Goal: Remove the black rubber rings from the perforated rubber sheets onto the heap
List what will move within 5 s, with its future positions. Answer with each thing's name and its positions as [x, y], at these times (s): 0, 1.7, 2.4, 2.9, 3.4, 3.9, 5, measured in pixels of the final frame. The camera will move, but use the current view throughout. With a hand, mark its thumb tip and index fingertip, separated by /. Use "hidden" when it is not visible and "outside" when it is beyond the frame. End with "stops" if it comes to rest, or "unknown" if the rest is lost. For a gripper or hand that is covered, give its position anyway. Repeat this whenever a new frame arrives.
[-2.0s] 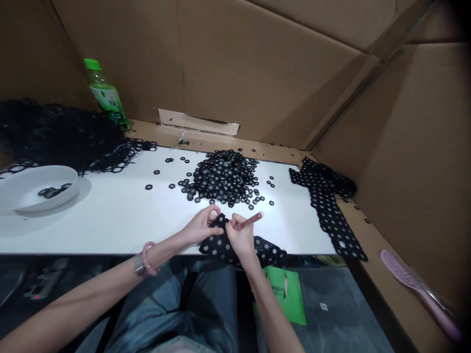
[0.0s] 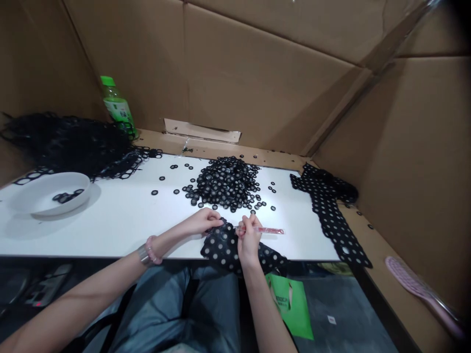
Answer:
black perforated rubber sheet: [235, 252] [248, 233] [225, 221] [222, 222] [222, 222] [227, 221] [228, 220]
pink pen-shaped craft knife: [263, 230] [290, 261] [229, 206] [217, 211] [207, 217] [229, 208] [226, 213]
left hand: [227, 223]/[214, 228] [247, 192]/[240, 165] [184, 225]/[183, 215] [181, 225]/[173, 215] [182, 224]/[167, 216] [184, 221]/[183, 208] [192, 222]/[181, 214]
right hand: [245, 216]/[251, 228] [263, 231]/[263, 244] [211, 194]/[208, 206] [191, 216]/[199, 222] [186, 220]/[194, 227] [206, 202]/[209, 215] [200, 215]/[209, 221]

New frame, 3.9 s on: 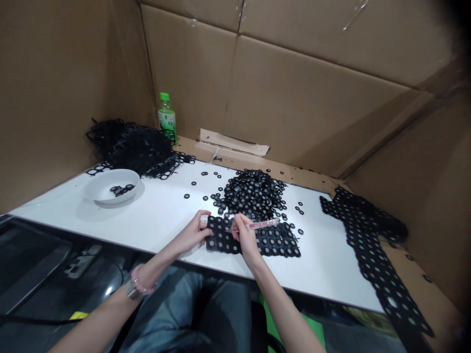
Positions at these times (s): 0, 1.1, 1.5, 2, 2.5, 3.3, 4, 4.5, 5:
black perforated rubber sheet: [255, 237] [256, 237] [255, 238] [257, 237] [258, 237] [251, 239] [249, 236] [246, 241] [245, 239]
pink pen-shaped craft knife: [259, 225] [255, 229] [268, 230] [262, 228] [252, 234] [272, 230] [262, 229] [272, 229] [270, 229]
left hand: [214, 229]/[213, 216] [221, 232]/[211, 222] [224, 229]/[220, 214] stops
right hand: [237, 214]/[238, 228] [229, 226]/[237, 234] [243, 219]/[250, 229] [237, 227]/[244, 234] [234, 230]/[241, 237] [247, 221]/[254, 232] [242, 230]/[250, 237] [249, 223]/[256, 232] [249, 230]/[257, 236]

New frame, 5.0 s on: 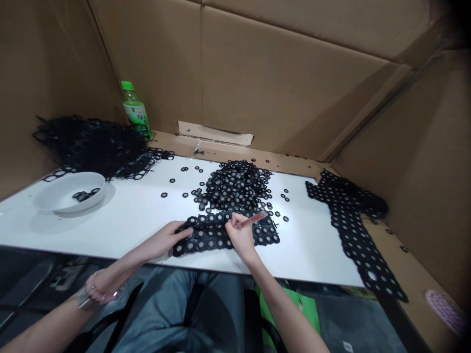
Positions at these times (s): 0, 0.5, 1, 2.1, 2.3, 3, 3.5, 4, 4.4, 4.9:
black perforated rubber sheet: [225, 233] [225, 231] [221, 235] [213, 247] [211, 248] [207, 247] stops
pink pen-shaped craft knife: [251, 221] [249, 220] [252, 220] [249, 224] [246, 225] [242, 230] [249, 223] [253, 228] [255, 227] [251, 230]
left hand: [197, 229]/[195, 235] [200, 226]/[202, 230] [192, 230]/[189, 234] [218, 244]/[209, 232] [216, 242]/[203, 238] [214, 240]/[204, 239] [211, 241]/[199, 239] [214, 233]/[203, 232] [219, 239]/[207, 236] [217, 237]/[203, 234]
right hand: [230, 223]/[238, 230] [229, 224]/[236, 230] [228, 220]/[236, 229] [226, 218]/[236, 229] [222, 223]/[233, 233] [219, 228]/[229, 238] [223, 220]/[230, 231] [229, 221]/[233, 230] [226, 227]/[236, 234] [225, 229]/[234, 237]

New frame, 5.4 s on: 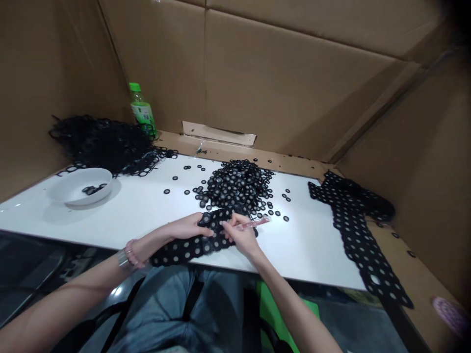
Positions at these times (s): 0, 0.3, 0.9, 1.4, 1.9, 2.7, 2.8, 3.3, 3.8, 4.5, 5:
black perforated rubber sheet: [202, 243] [204, 239] [202, 242] [202, 241] [199, 238] [197, 244] [196, 246] [198, 246] [188, 247] [184, 246] [189, 242]
pink pen-shaped craft knife: [251, 225] [259, 226] [255, 224] [248, 230] [261, 226] [262, 224] [260, 225] [256, 225] [254, 227] [263, 230] [264, 229]
left hand: [215, 233]/[212, 230] [224, 229]/[219, 220] [222, 231]/[218, 222] [221, 232]/[221, 225] [215, 232]/[219, 218] [224, 236]/[216, 225] [224, 236]/[217, 226] [222, 238]/[213, 230] [220, 237]/[213, 232] [216, 235]/[217, 226] [230, 231]/[230, 213]
right hand: [225, 222]/[234, 231] [237, 214]/[241, 226] [232, 221]/[240, 230] [227, 224]/[237, 234] [236, 216]/[243, 228] [235, 216]/[242, 229] [233, 219]/[242, 229] [232, 227]/[241, 233] [229, 227]/[238, 234] [237, 220]/[246, 231] [240, 219]/[248, 230]

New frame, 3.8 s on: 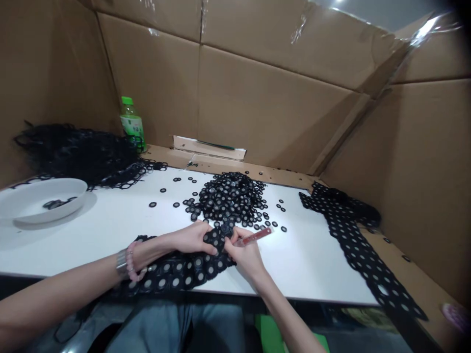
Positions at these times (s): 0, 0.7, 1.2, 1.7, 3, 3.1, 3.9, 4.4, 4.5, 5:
pink pen-shaped craft knife: [253, 237] [263, 239] [265, 239] [262, 237] [266, 234] [263, 234] [259, 237] [260, 236] [260, 236] [250, 241]
left hand: [215, 252]/[206, 247] [211, 250]/[211, 239] [227, 244]/[225, 224] [224, 244]/[226, 226] [227, 241]/[216, 235] [224, 241]/[215, 234] stops
right hand: [226, 239]/[236, 246] [234, 230]/[245, 242] [237, 230]/[247, 241] [235, 233]/[244, 242] [237, 231]/[246, 239] [237, 233]/[245, 239] [232, 231]/[240, 241] [232, 231]/[241, 241] [231, 231]/[240, 241] [228, 234]/[237, 246]

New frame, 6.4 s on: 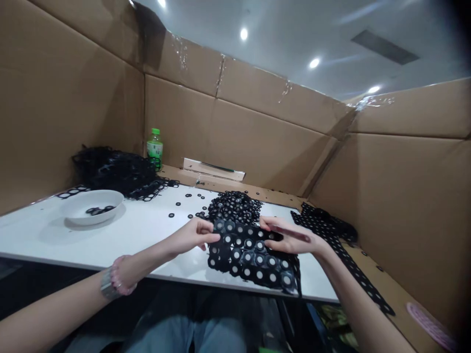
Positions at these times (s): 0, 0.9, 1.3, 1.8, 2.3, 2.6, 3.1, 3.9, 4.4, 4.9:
black perforated rubber sheet: [252, 257] [237, 258] stops
pink pen-shaped craft knife: [287, 232] [232, 233] [226, 234] [236, 235] [237, 233] [235, 232] [231, 226] [238, 227] stops
left hand: [223, 238]/[207, 244] [201, 243]/[189, 250] [199, 245]/[189, 252] [201, 255]/[196, 249] [201, 249]/[201, 248] [204, 237]/[195, 244] [198, 238]/[192, 246] [203, 235]/[193, 243] [205, 245]/[203, 242] [205, 239]/[202, 234]
right hand: [266, 243]/[269, 239] [209, 237]/[216, 240] [205, 238]/[211, 244] [214, 234]/[222, 240] [214, 236]/[223, 241] [216, 228]/[225, 235] [208, 231]/[214, 234] [218, 224]/[227, 230] [220, 226]/[228, 232] [214, 231]/[220, 236]

